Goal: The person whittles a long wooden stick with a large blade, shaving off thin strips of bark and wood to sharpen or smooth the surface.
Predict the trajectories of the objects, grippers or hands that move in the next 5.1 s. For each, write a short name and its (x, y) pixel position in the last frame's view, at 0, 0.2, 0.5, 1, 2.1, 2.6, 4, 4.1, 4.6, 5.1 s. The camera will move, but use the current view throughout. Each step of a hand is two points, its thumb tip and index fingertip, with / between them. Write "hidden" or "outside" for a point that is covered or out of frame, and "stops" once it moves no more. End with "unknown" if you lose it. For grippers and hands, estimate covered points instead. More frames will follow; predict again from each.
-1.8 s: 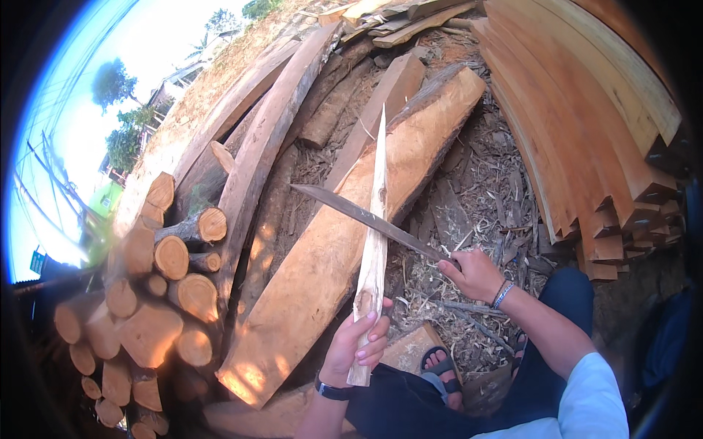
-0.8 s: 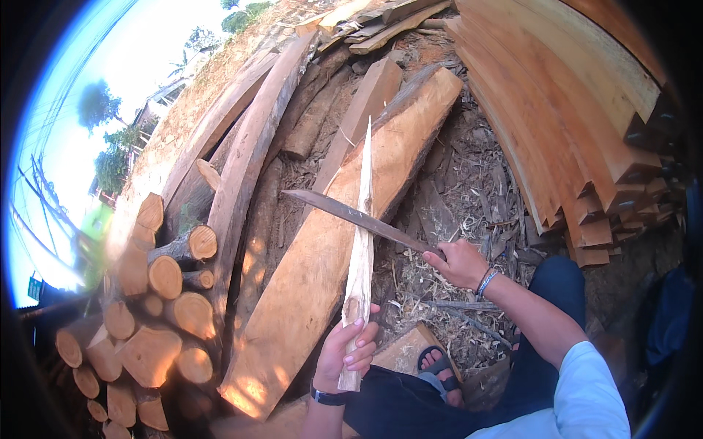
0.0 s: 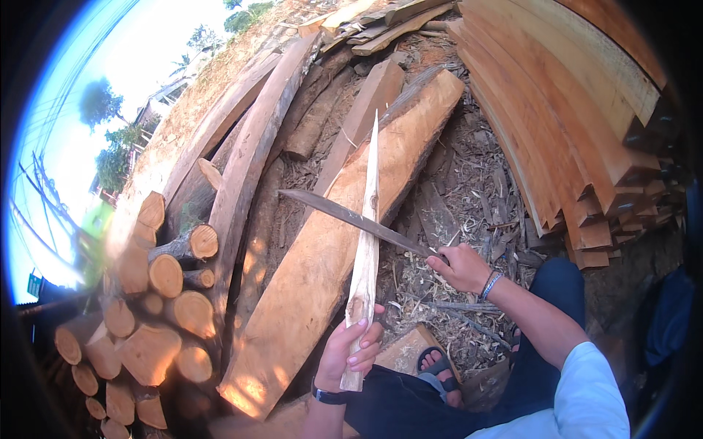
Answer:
long steel machete: (373, 227) (377, 214) (372, 233) (394, 199) (390, 200) (376, 226) (372, 219) (366, 244) (364, 259) (374, 212)
left hand: (364, 320)/(381, 308) (366, 320)/(384, 310) (366, 322)/(382, 311) (375, 322)/(392, 311) (372, 321)/(390, 309) (367, 323)/(385, 311) (374, 318)/(387, 305) (372, 320)/(385, 306) (371, 319)/(384, 305) (379, 318)/(392, 305)
right hand: (427, 262)/(447, 266) (428, 250)/(448, 257) (428, 252)/(449, 258) (433, 238)/(449, 247) (432, 238)/(448, 247) (431, 249)/(450, 256) (426, 259)/(444, 264) (428, 274)/(448, 274) (425, 276)/(446, 271) (427, 247)/(444, 254)

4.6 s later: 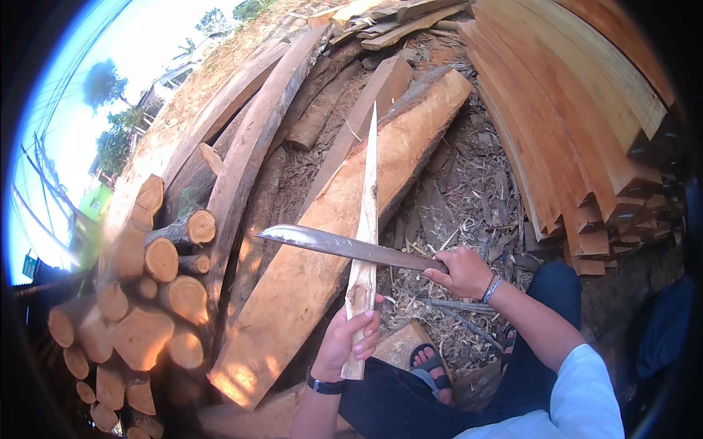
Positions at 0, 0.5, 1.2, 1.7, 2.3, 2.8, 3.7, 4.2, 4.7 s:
long steel machete: (364, 251) (376, 205) (378, 208) (369, 229) (379, 212) (373, 224) (382, 213) (428, 169) (431, 165)
pale pointed wooden stick: (367, 236) (376, 237) (374, 240) (370, 242) (375, 242) (370, 246) (378, 244) (371, 239) (393, 274)
left hand: (369, 311)/(381, 298) (377, 311)/(390, 298) (376, 315)/(388, 301) (371, 314)/(384, 301) (374, 312)/(388, 299) (369, 315)/(383, 300) (373, 315)/(389, 300) (340, 320)/(371, 306) (356, 313)/(382, 317)
right hand: (424, 271)/(444, 268) (426, 243)/(443, 251) (427, 245)/(446, 253) (423, 265)/(442, 266) (423, 249)/(441, 254) (420, 260)/(438, 263) (430, 247)/(451, 253) (445, 228)/(453, 245) (445, 231)/(457, 239)

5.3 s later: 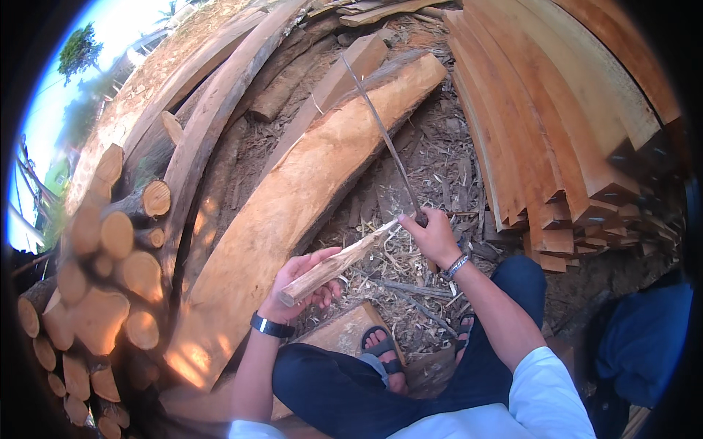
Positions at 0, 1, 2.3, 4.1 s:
long steel machete: (394, 151) (360, 199) (332, 249) (348, 246)
pale pointed wooden stick: (343, 260) (307, 235) (318, 242) (321, 243)
left hand: (306, 250)/(336, 248) (245, 204)/(266, 211) (233, 228)/(245, 235) (231, 229)/(244, 235)
right hand: (401, 218)/(414, 224) (392, 259)/(405, 273) (369, 293)/(379, 312) (373, 288)/(385, 309)

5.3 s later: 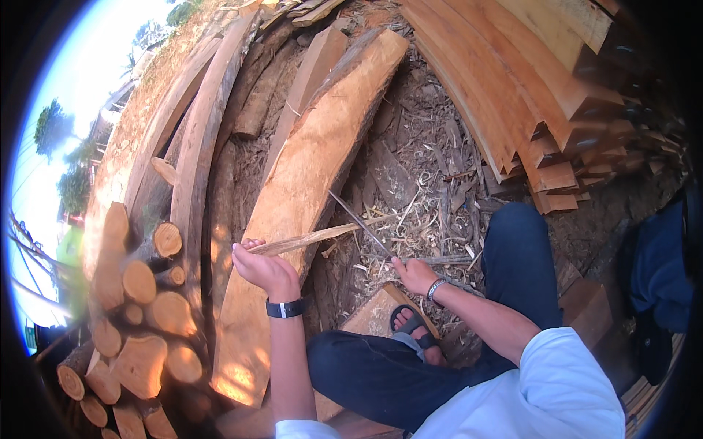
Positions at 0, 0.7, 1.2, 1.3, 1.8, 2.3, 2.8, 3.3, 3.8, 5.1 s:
long steel machete: (368, 233) (362, 233) (355, 231) (369, 227) (362, 234) (359, 232) (350, 230) (324, 251) (346, 241) (337, 246)
pale pointed wooden stick: (321, 235) (320, 237) (324, 234) (324, 235) (323, 236) (320, 234) (322, 233) (322, 247) (325, 250) (327, 251)
left hand: (233, 244)/(247, 246) (234, 244)/(247, 247) (236, 243)/(249, 246) (236, 243)/(250, 246) (234, 247)/(248, 249) (236, 245)/(249, 248) (254, 236)/(260, 244) (264, 258)/(266, 274) (266, 265)/(268, 281) (272, 262)/(267, 288)
right hand: (391, 261)/(408, 280) (388, 260)/(406, 282) (389, 260)/(406, 281) (392, 258)/(408, 282) (393, 263)/(410, 284) (386, 264)/(403, 282) (382, 271)/(398, 291) (378, 281)/(401, 301) (383, 275)/(407, 297) (382, 279)/(397, 297)

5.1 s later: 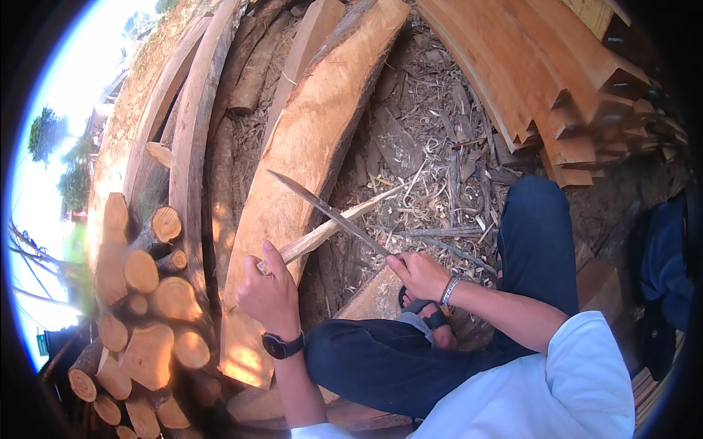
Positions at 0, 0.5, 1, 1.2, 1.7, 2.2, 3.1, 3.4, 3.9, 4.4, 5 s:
long steel machete: (341, 221) (355, 214) (335, 217) (334, 219) (340, 217) (348, 212) (354, 214) (364, 216) (334, 223) (351, 202) (352, 208)
pale pointed wooden stick: (328, 228) (332, 229) (332, 228) (333, 230) (332, 232) (334, 227) (332, 230) (331, 230) (329, 232) (345, 228) (335, 230)
left hand: (267, 244)/(264, 272) (271, 243)/(260, 268) (274, 241)/(264, 268) (273, 243)/(261, 267) (271, 244)/(262, 267) (270, 245)/(261, 267) (267, 247)/(261, 270) (264, 248)/(259, 271) (271, 247)/(265, 268) (302, 247)/(294, 278) (289, 249)/(286, 277)
right hand: (390, 256)/(407, 275) (392, 255)/(408, 276) (385, 258)/(404, 276) (387, 259)/(401, 278) (389, 257)/(404, 275) (390, 255)/(407, 274) (392, 253)/(411, 273) (393, 252)/(411, 272) (389, 257)/(408, 278) (398, 249)/(412, 268) (400, 247)/(419, 271)

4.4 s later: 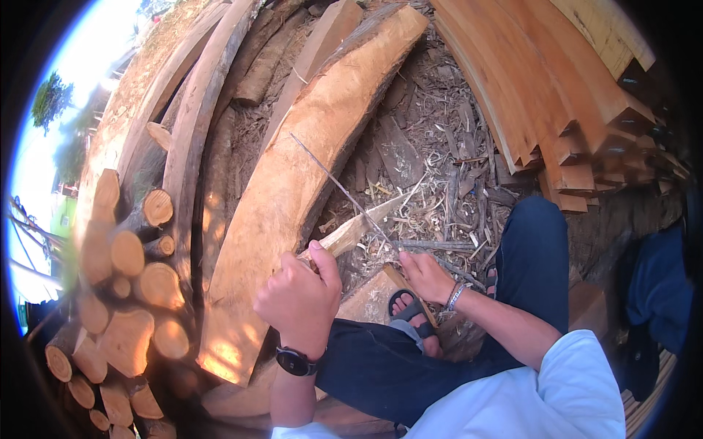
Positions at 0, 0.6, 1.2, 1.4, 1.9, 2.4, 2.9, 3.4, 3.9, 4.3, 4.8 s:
long steel machete: (356, 204) (356, 210) (362, 216) (363, 209) (370, 214) (348, 213) (339, 227) (346, 227) (330, 238) (340, 231) (348, 226)
pale pointed wooden stick: (354, 228) (343, 230) (338, 233) (344, 225) (344, 232) (339, 229) (334, 239) (341, 240) (339, 241) (342, 238) (337, 241)
left hand: (309, 243)/(296, 275) (294, 244)/(286, 273) (282, 245)/(276, 272) (285, 240)/(276, 262) (297, 252)/(283, 267) (297, 253)/(282, 266) (290, 272)/(274, 263) (289, 284)/(277, 274) (292, 283)/(279, 272) (291, 279)/(276, 269) (286, 281)/(270, 273)
right hand: (399, 255)/(409, 275) (401, 253)/(416, 279) (398, 253)/(416, 277) (401, 250)/(418, 273) (399, 258)/(413, 279) (398, 255)/(413, 277) (390, 266)/(409, 284) (390, 269)/(407, 289) (385, 271)/(403, 292) (389, 267)/(405, 287) (388, 266)/(404, 285)

